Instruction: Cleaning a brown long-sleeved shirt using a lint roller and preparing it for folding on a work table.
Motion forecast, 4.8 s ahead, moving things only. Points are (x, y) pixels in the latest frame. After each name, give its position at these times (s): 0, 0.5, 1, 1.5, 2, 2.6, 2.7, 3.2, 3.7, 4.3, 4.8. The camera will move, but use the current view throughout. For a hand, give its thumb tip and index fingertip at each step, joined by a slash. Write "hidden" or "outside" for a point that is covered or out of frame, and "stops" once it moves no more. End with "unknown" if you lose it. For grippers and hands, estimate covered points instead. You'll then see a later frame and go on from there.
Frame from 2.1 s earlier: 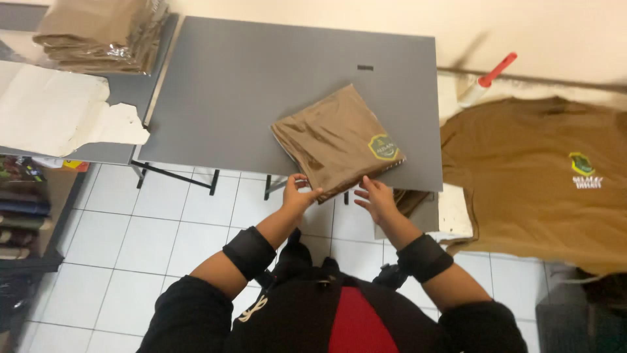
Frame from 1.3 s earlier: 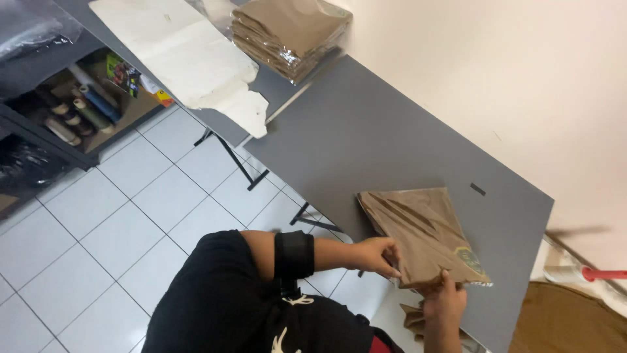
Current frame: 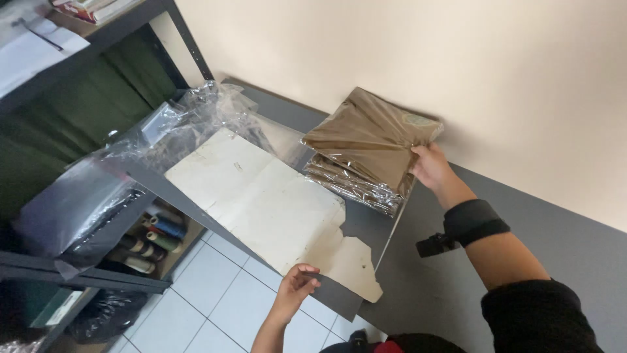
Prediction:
folded brown shirt in clear plastic bag: (372, 135) (390, 138) (400, 132) (394, 142) (388, 147) (388, 141) (389, 141) (389, 135) (392, 170) stops
left hand: (315, 281)/(314, 271) (321, 249)/(322, 239) (408, 209)/(416, 167) (399, 190)/(408, 180) (400, 199)/(418, 184) (409, 200)/(417, 190) (408, 202)/(420, 188) (391, 223)/(411, 193) (379, 339)/(407, 318) (409, 352)/(406, 318) (419, 340)/(414, 306)
right hand: (414, 146)/(413, 136) (433, 140)/(435, 144) (431, 134)/(430, 129) (445, 128)/(439, 141) (432, 125)/(435, 125) (434, 126)/(448, 120) (435, 126)/(454, 118) (441, 126)/(442, 117) (500, 284)/(505, 265) outside outside

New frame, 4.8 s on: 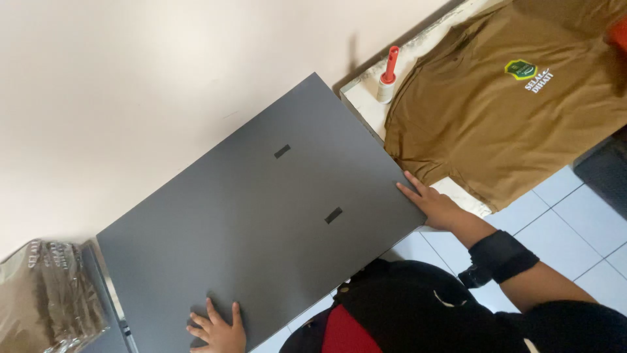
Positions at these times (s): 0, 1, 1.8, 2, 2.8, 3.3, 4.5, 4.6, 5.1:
brown long-sleeved shirt: (509, 103) (548, 19) outside outside (519, 10) (594, 9) outside outside outside
left hand: (236, 303)/(206, 298) (349, 209)/(314, 204) (370, 190)/(338, 181) (370, 190)/(335, 182) (371, 185)/(336, 178) (379, 186)/(346, 176) (521, 144)/(536, 132) (517, 152)/(533, 137) (410, 323)/(408, 314)
right hand: (426, 218)/(398, 182) (463, 99)/(454, 93) (433, 63)/(422, 57) (425, 68)/(420, 54) (422, 69)/(422, 51) (492, 84)/(475, 76) (623, 81)/(614, 65) outside (545, 48)/(547, 31)

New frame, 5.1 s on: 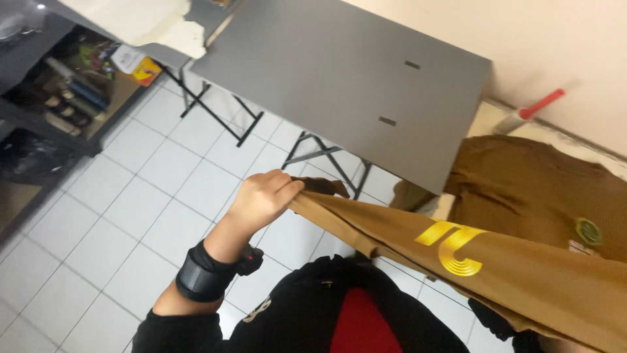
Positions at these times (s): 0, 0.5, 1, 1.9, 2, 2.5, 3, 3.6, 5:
brown long-sleeved shirt: (470, 260) (383, 184) (366, 79) (332, 100) (335, 103) (342, 123) (347, 128) (350, 129) (331, 122)
lint roller with red handle: (526, 114) (526, 114) (526, 114) (526, 114) (526, 114) (526, 114) (526, 114) (575, 205) (450, 223)
left hand: (292, 196)/(299, 187) (200, 178)/(208, 157) outside (255, 139)/(284, 121) (249, 142)/(275, 127) (223, 117)/(233, 98) (263, 139)/(267, 118) (262, 144)/(266, 122) (253, 142)/(259, 120)
right hand: (600, 236)/(621, 231) (489, 160)/(514, 130) outside (357, 165)/(368, 133) (353, 186)/(360, 160) (378, 224)/(399, 204) (525, 218)/(526, 187) (592, 219)/(607, 213) (422, 225)/(430, 224)

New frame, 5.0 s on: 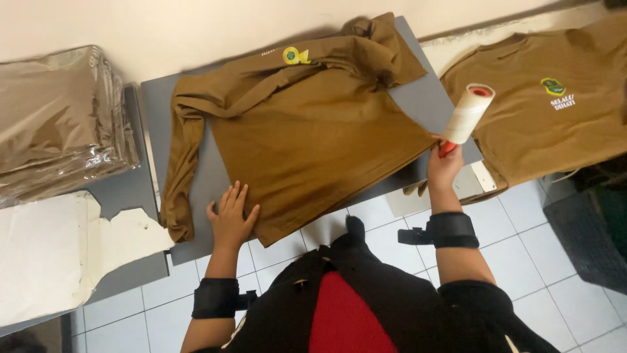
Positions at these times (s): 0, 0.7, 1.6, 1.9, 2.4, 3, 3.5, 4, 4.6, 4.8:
lint roller with red handle: (462, 123) (364, 176) (434, 138) (368, 176) (425, 149) (352, 180) (395, 146) (372, 159) (388, 142) (397, 146)
left hand: (256, 206)/(243, 185) (275, 227)/(252, 185) (284, 238)/(266, 189) (283, 238)/(264, 189) (279, 240)/(263, 190) (276, 217)/(253, 183) (267, 208)/(252, 182) stops
right hand: (436, 143)/(442, 138) (379, 195)/(383, 187) (431, 157)/(442, 155) (378, 196)/(386, 192) (426, 169)/(437, 168) (373, 196)/(384, 193) (403, 165)/(416, 166) (383, 179)/(396, 176) (394, 162)/(407, 161) (399, 162)/(412, 162)

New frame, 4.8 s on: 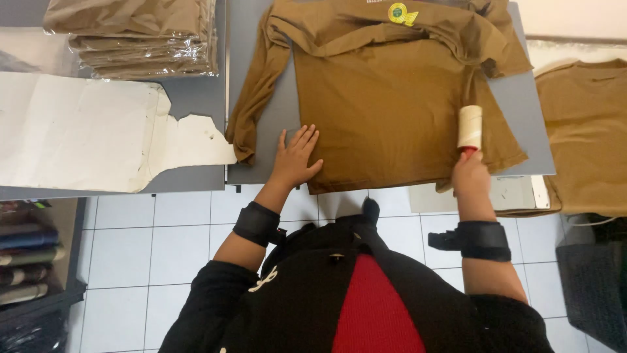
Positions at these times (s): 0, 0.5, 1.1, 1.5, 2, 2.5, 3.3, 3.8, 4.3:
brown long-sleeved shirt: (387, 93) (389, 93) (383, 94) (386, 95) (399, 103) (400, 108) (415, 111) (406, 109) (415, 106)
lint roller with red handle: (469, 134) (377, 146) (456, 142) (451, 146) (546, 145) (523, 114) (392, 162) (423, 136) (379, 158)
left hand: (320, 161)/(315, 130) (319, 162)/(315, 132) (319, 154)/(315, 138) (321, 149)/(317, 148) (327, 162)/(326, 132) (329, 163)/(326, 150) (334, 164)/(322, 128) (330, 167)/(313, 123) (332, 166)/(316, 123)
right hand: (460, 153)/(473, 157) (389, 166)/(399, 164) (452, 166)/(463, 169) (451, 171)/(463, 173) (520, 168)/(538, 173) (503, 138)/(509, 134) (410, 181)/(416, 170) (423, 160)/(438, 157) (388, 179)/(399, 178)

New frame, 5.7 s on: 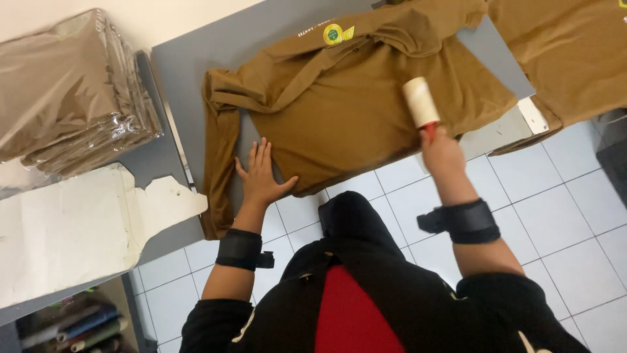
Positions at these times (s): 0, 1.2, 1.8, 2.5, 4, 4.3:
brown long-sleeved shirt: (353, 98) (346, 101) (348, 97) (342, 103) (341, 115) (362, 103)
lint roller with red handle: (423, 109) (431, 104) (351, 154) (366, 140) (446, 100) (522, 68)
left hand: (295, 180)/(266, 143) (293, 180)/(264, 145) (293, 180)/(264, 144) (294, 188)/(269, 150) (284, 173)/(272, 171) (285, 171)/(275, 165)
right hand: (423, 134)/(438, 136) (433, 128)/(450, 132) (365, 171)/(380, 167) (374, 162)/(388, 160) (449, 121)/(466, 122) (502, 95)/(510, 105)

